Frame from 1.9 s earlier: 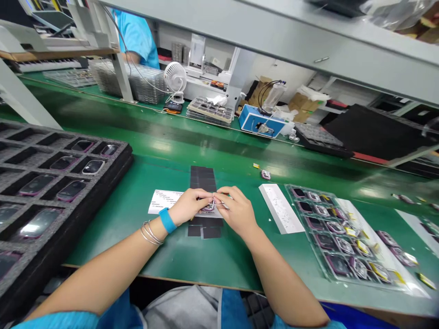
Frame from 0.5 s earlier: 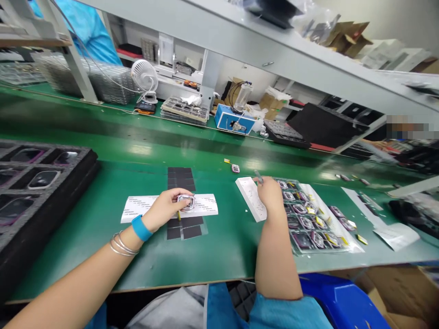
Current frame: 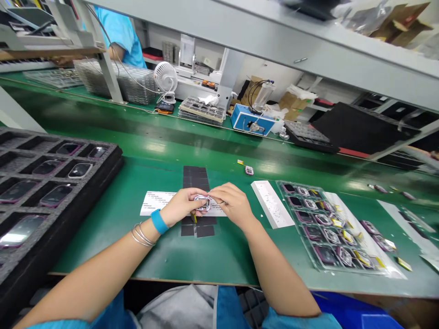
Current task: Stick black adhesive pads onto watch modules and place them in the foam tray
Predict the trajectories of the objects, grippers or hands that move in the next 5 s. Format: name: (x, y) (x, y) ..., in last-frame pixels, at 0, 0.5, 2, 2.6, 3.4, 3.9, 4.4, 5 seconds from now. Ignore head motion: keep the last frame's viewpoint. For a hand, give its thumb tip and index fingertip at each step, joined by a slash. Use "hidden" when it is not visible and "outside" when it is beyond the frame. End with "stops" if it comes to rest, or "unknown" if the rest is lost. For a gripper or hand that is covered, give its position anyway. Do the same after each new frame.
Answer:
metal tweezers: (221, 202) (239, 196) (230, 211) (231, 196) (219, 205) (216, 204) stops
right hand: (215, 196)/(206, 196) (237, 184)/(221, 192) (216, 208)/(208, 212) (225, 194)/(216, 191) (216, 200)/(205, 202) (213, 197)/(207, 197) (208, 198)/(203, 199) (208, 197)/(201, 196)

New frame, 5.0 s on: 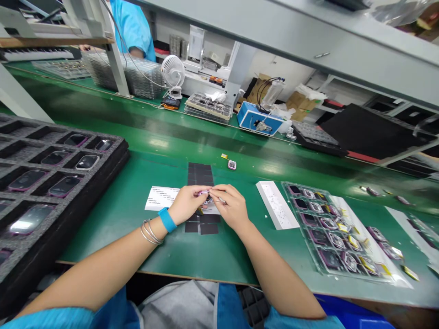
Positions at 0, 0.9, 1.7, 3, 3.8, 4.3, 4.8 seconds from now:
purple watch module with yellow battery: (205, 196) (209, 194) (205, 193) (202, 208) (202, 209) (204, 190) (199, 193)
metal tweezers: (222, 200) (239, 189) (242, 188) (228, 185) (233, 186) (241, 187) (239, 189)
left hand: (211, 195)/(216, 189) (212, 196)/(212, 174) (209, 191)/(213, 186) (211, 211)/(208, 197) (212, 210)/(210, 197) (214, 192)/(214, 183) (211, 192)/(209, 196)
right hand: (214, 195)/(207, 194) (218, 193)/(216, 189) (227, 183)/(221, 181) (214, 189)/(216, 187) (223, 186)/(223, 185) (231, 183)/(231, 182) (221, 189)/(223, 186)

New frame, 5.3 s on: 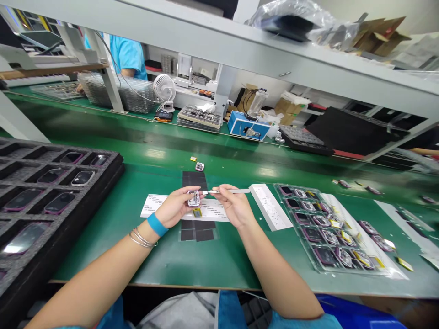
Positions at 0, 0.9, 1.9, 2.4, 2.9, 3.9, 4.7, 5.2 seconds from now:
purple watch module with yellow battery: (193, 198) (195, 195) (194, 194) (196, 196) (277, 165) (328, 179) stops
purple watch module with yellow battery: (200, 166) (200, 166) (200, 166) (200, 166) (200, 166) (200, 166) (158, 149) (201, 197)
metal tweezers: (230, 191) (224, 194) (228, 195) (207, 203) (294, 171) (306, 171) (175, 156) (212, 199)
left hand: (197, 195)/(199, 188) (198, 190)/(200, 181) (203, 198)/(201, 182) (205, 199)/(199, 177) (200, 193)/(188, 170) (197, 193)/(189, 175) (172, 179)/(162, 168) (205, 198)/(204, 183)
right hand: (221, 189)/(221, 188) (210, 194)/(211, 193) (213, 193)/(215, 192) (195, 207)/(198, 194) (271, 171)/(275, 163) (308, 176)/(304, 176) (175, 166)/(176, 160) (199, 205)/(199, 189)

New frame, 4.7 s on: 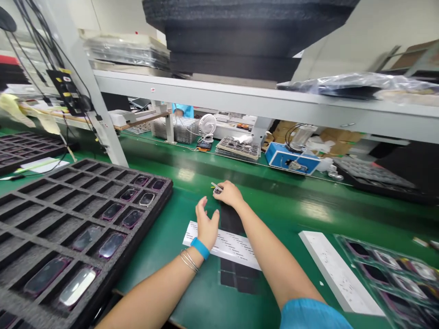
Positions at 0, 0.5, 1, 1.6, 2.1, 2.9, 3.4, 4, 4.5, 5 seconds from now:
purple watch module with yellow battery: (218, 189) (254, 241) (270, 245) (264, 239) (251, 234) (253, 235) (249, 238) (252, 240) (254, 243) (254, 246)
metal tweezers: (217, 186) (261, 243) (257, 240) (254, 237) (260, 240) (261, 239) (340, 245) (263, 241) (264, 249) (260, 250)
left hand: (216, 210)/(207, 198) (253, 242)/(250, 222) (254, 248)/(250, 240) (249, 241)/(248, 238) (248, 239)/(252, 238) (248, 240)/(251, 240) (249, 243)/(240, 216) (250, 239)/(245, 228) (249, 243)/(248, 234) (256, 249)/(254, 237)
right hand: (216, 196)/(216, 189) (245, 248)/(245, 229) (249, 242)/(249, 239) (245, 245)/(248, 240) (246, 244)/(247, 240) (245, 245)/(247, 244) (336, 246)/(333, 249) (250, 243)/(248, 234) (257, 245)/(248, 241) (258, 246)/(249, 243)

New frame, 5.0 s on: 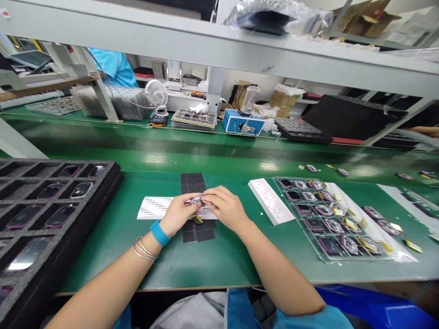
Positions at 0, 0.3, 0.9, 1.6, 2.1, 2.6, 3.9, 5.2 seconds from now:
purple watch module with yellow battery: (196, 201) (198, 203) (198, 203) (198, 203) (199, 200) (201, 202) (197, 216) (201, 216)
metal tweezers: (210, 204) (210, 201) (210, 202) (217, 193) (220, 190) (221, 193) (228, 184) (208, 186)
left hand: (205, 204)/(205, 195) (206, 204)/(205, 196) (204, 203)/(206, 195) (203, 204)/(207, 196) (206, 201)/(207, 192) (205, 200)/(208, 195) (206, 214)/(203, 205) (210, 213)/(198, 200)
right hand: (208, 201)/(201, 201) (207, 199)/(200, 200) (205, 200)/(200, 201) (201, 198)/(203, 198) (203, 198)/(204, 194) (208, 190)/(202, 192) (225, 174)/(219, 185) (199, 195)/(200, 193)

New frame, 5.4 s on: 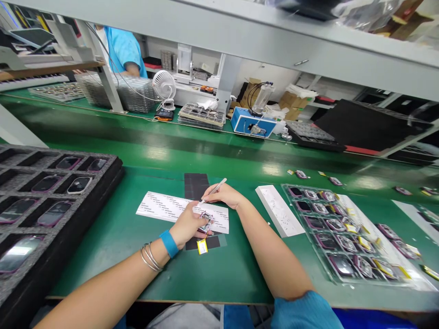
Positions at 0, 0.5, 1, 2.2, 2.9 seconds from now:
purple watch module with yellow battery: (206, 221) (206, 221) (206, 222) (197, 198) (196, 198)
metal tweezers: (215, 189) (214, 189) (215, 190) (231, 206) (231, 206)
left hand: (215, 220)/(202, 204) (213, 220)/(202, 204) (212, 219)/(201, 204) (199, 197)/(201, 185) (198, 197)/(201, 185)
right hand: (205, 199)/(204, 196) (203, 198)/(204, 197) (205, 199)/(204, 196) (214, 203)/(217, 200) (213, 203)/(216, 200)

